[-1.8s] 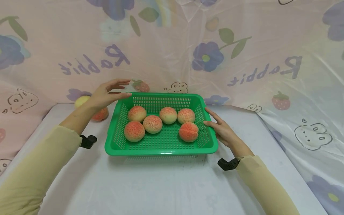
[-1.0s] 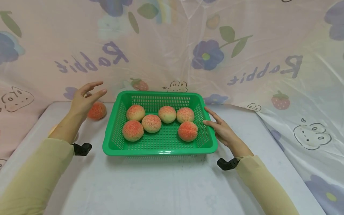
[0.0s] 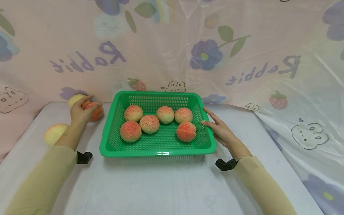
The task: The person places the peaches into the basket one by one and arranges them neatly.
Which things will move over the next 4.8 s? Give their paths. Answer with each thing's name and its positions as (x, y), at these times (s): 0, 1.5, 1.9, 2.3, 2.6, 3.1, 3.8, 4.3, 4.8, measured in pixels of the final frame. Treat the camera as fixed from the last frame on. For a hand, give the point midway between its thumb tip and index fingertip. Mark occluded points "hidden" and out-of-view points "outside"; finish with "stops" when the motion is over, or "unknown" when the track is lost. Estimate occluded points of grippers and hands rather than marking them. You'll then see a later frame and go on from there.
pinkish-red peach: (94, 111) (93, 108) (92, 103) (98, 97) (102, 96) (112, 95) (133, 98) (150, 104) (159, 109)
left hand: (96, 98) (94, 102) (94, 96) (101, 91) (106, 90) (116, 89) (138, 95) (154, 103) (164, 108)

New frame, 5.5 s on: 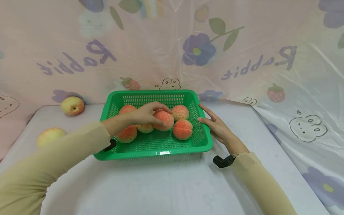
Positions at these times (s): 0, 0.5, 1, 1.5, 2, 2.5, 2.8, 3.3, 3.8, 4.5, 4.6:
pinkish-red peach: (163, 121) (164, 126) (163, 130) stops
left hand: (170, 119) (170, 125) (170, 126) (167, 114) (153, 100) (131, 96) (117, 94) (84, 99) (56, 109) (53, 123) (52, 124)

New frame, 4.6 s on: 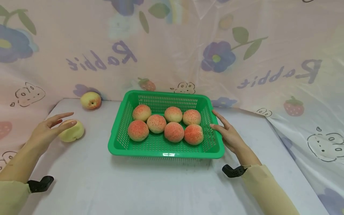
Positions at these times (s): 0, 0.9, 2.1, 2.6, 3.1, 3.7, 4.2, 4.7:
large yellow-pink peach: (71, 131) (73, 133) (117, 113) (128, 116) (140, 125) (150, 135) (156, 142) (155, 140)
left hand: (73, 116) (72, 127) (120, 110) (133, 114) (146, 125) (157, 135) (159, 138) (156, 133)

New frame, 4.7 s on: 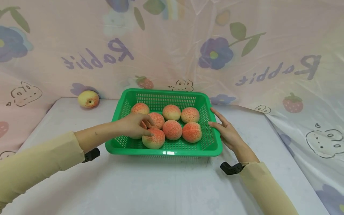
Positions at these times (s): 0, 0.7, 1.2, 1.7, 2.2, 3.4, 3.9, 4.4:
left hand: (153, 131) (141, 114) (130, 107) (114, 99) (102, 93) (84, 88) (87, 94) (90, 98)

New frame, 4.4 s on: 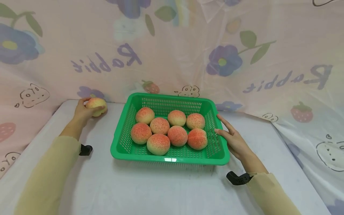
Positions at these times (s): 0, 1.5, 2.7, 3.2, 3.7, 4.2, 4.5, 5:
large yellow-pink peach: (96, 107) (123, 95) (168, 121) (177, 140) (182, 145) (187, 147) stops
left hand: (96, 101) (130, 90) (177, 123) (185, 140) (190, 143) (188, 144) (191, 141) (177, 115)

